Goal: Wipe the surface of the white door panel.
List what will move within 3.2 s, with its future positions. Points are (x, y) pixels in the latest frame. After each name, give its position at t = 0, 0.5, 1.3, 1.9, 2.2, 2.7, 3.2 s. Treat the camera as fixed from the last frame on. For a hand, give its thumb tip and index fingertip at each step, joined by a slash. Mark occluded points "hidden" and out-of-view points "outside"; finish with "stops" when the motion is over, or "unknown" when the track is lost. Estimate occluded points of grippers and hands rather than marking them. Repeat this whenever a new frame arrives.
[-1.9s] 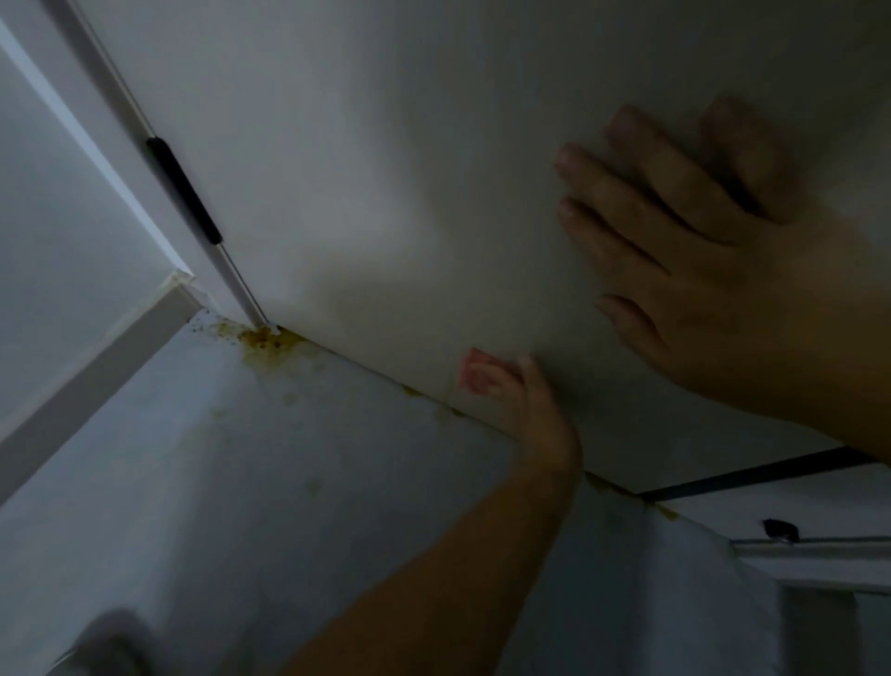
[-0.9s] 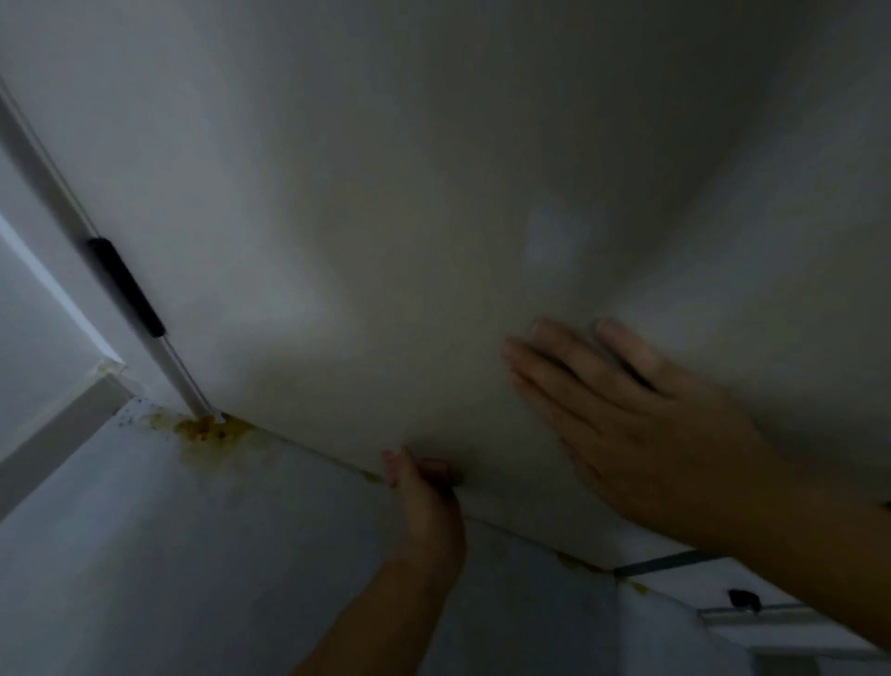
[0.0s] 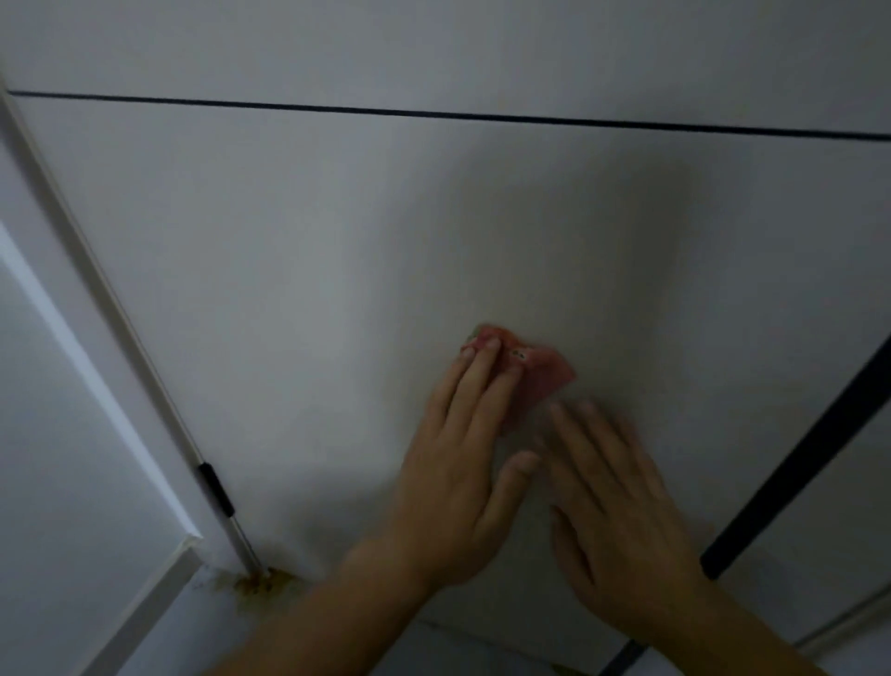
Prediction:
pink cleaning cloth: (526, 368) (521, 345) (672, 387) (592, 461) (625, 505) (857, 486) (881, 485)
left hand: (530, 433)/(513, 359) (418, 380)/(432, 324) (442, 438)/(482, 362) (458, 442)/(486, 375) (474, 462)/(512, 399) (525, 473)/(571, 407) (586, 486)/(638, 417)
right hand: (553, 498)/(541, 424) (454, 398)/(482, 337) (597, 396)/(695, 376) (537, 471)/(600, 440) (569, 508)/(633, 488) (799, 496)/outside (798, 484)/outside

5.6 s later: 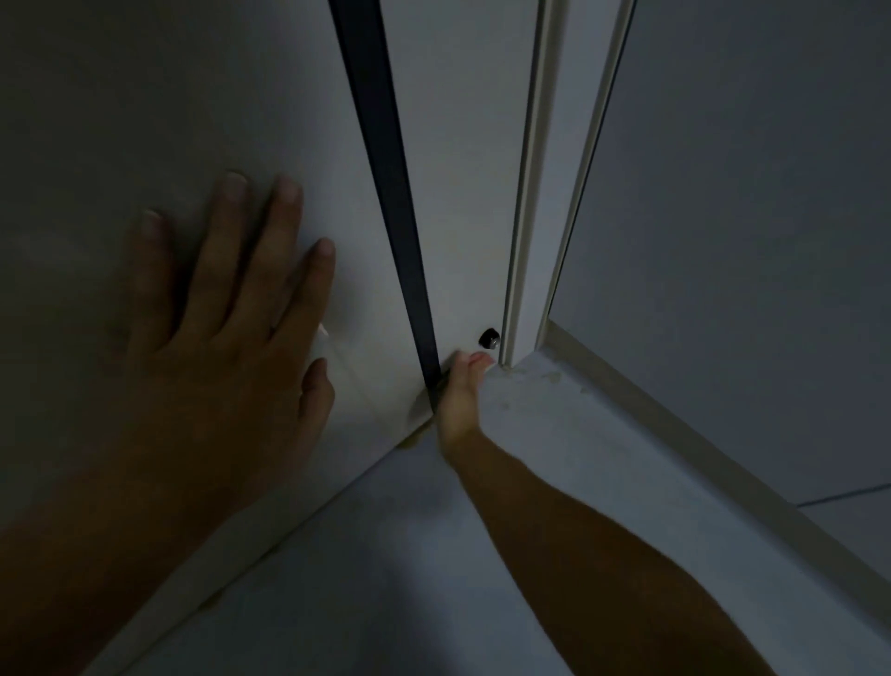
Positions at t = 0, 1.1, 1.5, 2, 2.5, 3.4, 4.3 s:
pink cleaning cloth: (473, 362) (372, 183) (274, 110) (237, 133) (399, 247) (414, 357) (354, 445)
left hand: (311, 348)/(308, 230) outside outside (4, 433)/outside (56, 448)/outside (190, 458)/(176, 341) (161, 471)/(150, 353)
right hand: (457, 348)/(466, 351) (279, 220)/(367, 139) (195, 205)/(237, 55) (132, 208)/(239, 100) (328, 285)/(403, 220) (379, 369)/(432, 351) (301, 477)/(336, 428)

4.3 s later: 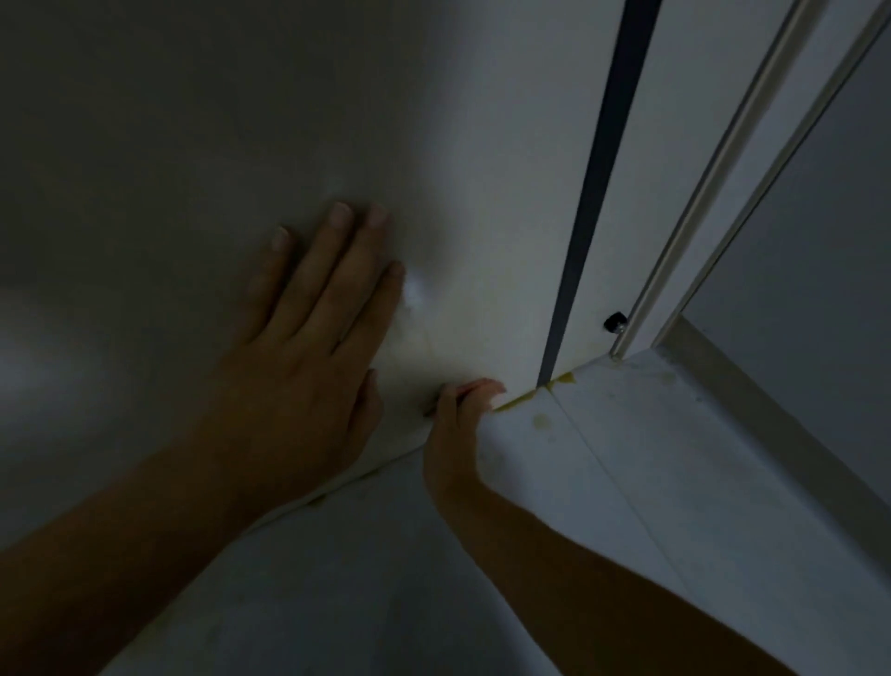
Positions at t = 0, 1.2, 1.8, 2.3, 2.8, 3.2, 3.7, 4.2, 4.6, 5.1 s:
pink cleaning cloth: (471, 394) (137, 8) hidden outside (310, 282) (380, 320) (407, 403) (418, 435) (437, 420) (506, 358)
left hand: (367, 356)/(385, 252) outside outside outside (101, 448)/(48, 304) (218, 441)/(211, 328) (244, 443)/(239, 334) (249, 431)/(245, 325) (250, 429)/(244, 322) (277, 447)/(250, 332)
right hand: (420, 411)/(456, 375) (172, 253)/outside unknown

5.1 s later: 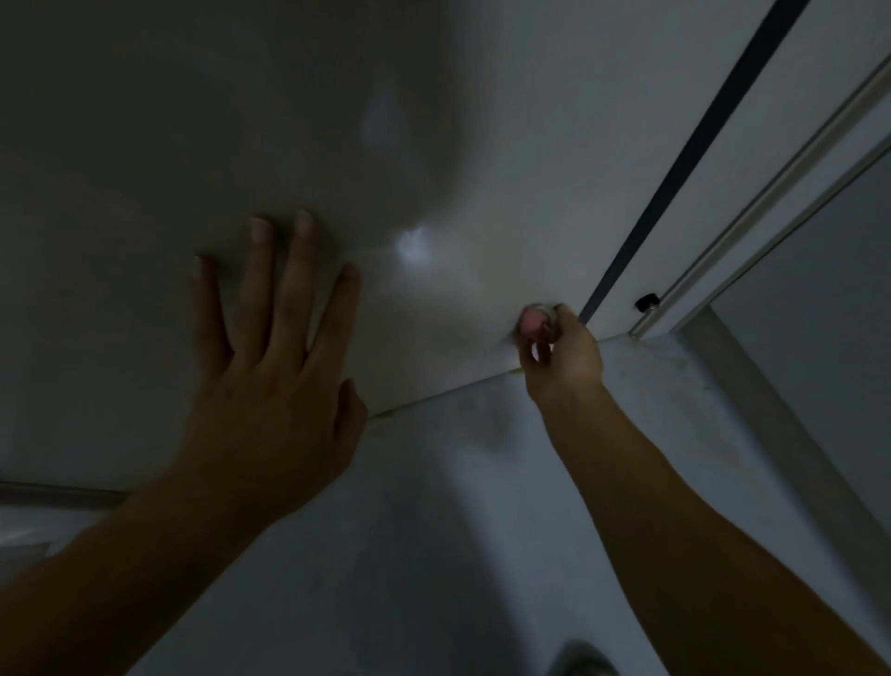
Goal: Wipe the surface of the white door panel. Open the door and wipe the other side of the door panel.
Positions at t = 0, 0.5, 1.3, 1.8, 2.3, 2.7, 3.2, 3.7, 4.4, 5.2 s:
pink cleaning cloth: (539, 325) (859, 226) hidden hidden hidden hidden hidden hidden hidden hidden
right hand: (552, 311)/(549, 310) outside/(816, 151) unknown

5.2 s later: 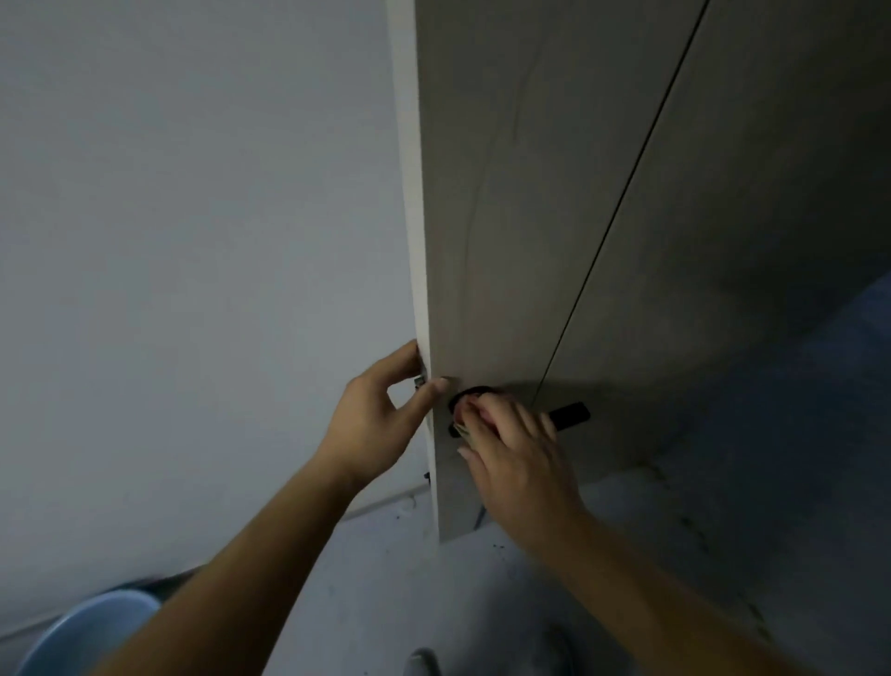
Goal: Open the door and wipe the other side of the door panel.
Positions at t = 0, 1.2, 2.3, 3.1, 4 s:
pink cleaning cloth: (471, 414) (492, 384) (513, 411) outside hidden
white door with black handle: (613, 237) (575, 223) (589, 226) hidden hidden
left hand: (443, 378)/(451, 343) (435, 389)/(430, 362) (460, 387)/(424, 396) outside unknown
right hand: (467, 450)/(471, 408) (512, 425)/(498, 373) (534, 398)/(508, 389) outside unknown

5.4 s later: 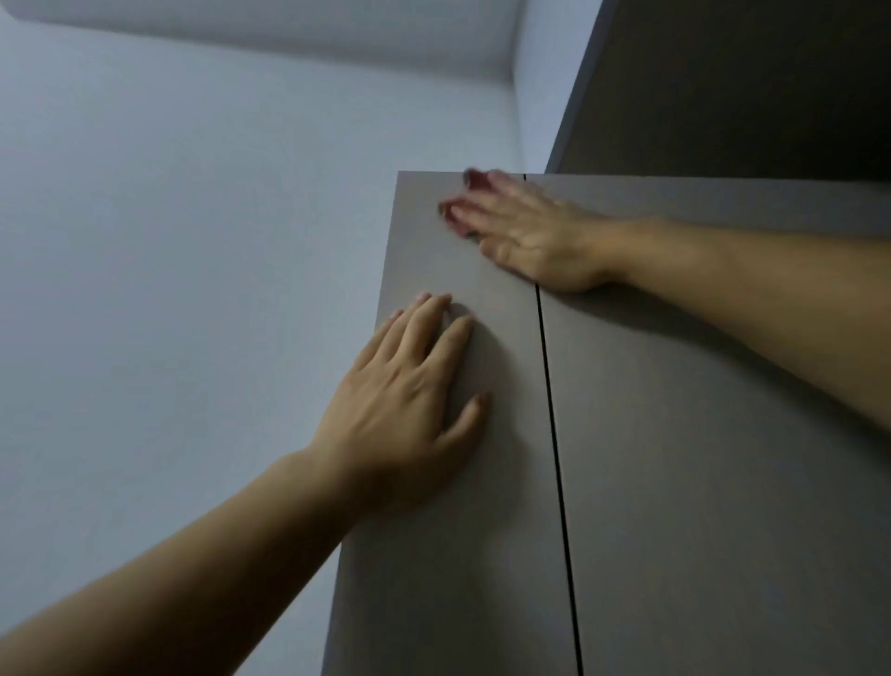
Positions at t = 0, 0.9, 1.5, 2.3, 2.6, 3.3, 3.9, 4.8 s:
pink cleaning cloth: (466, 203) (573, 173) (605, 223) (670, 234) (695, 241) (755, 188) (808, 220) outside
left hand: (494, 391)/(474, 298) (556, 378)/(517, 300) (660, 373)/(611, 292) (704, 375)/(642, 293) (700, 378)/(641, 292) (766, 379)/(676, 287) (851, 390)/(752, 308) outside/(880, 314)
right hand: (480, 241)/(456, 199) (551, 212)/(550, 166) (611, 263)/(587, 208) (678, 276)/(649, 222) (694, 291)/(665, 232) (727, 226)/(720, 182) (806, 263)/(777, 213) outside/(871, 181)

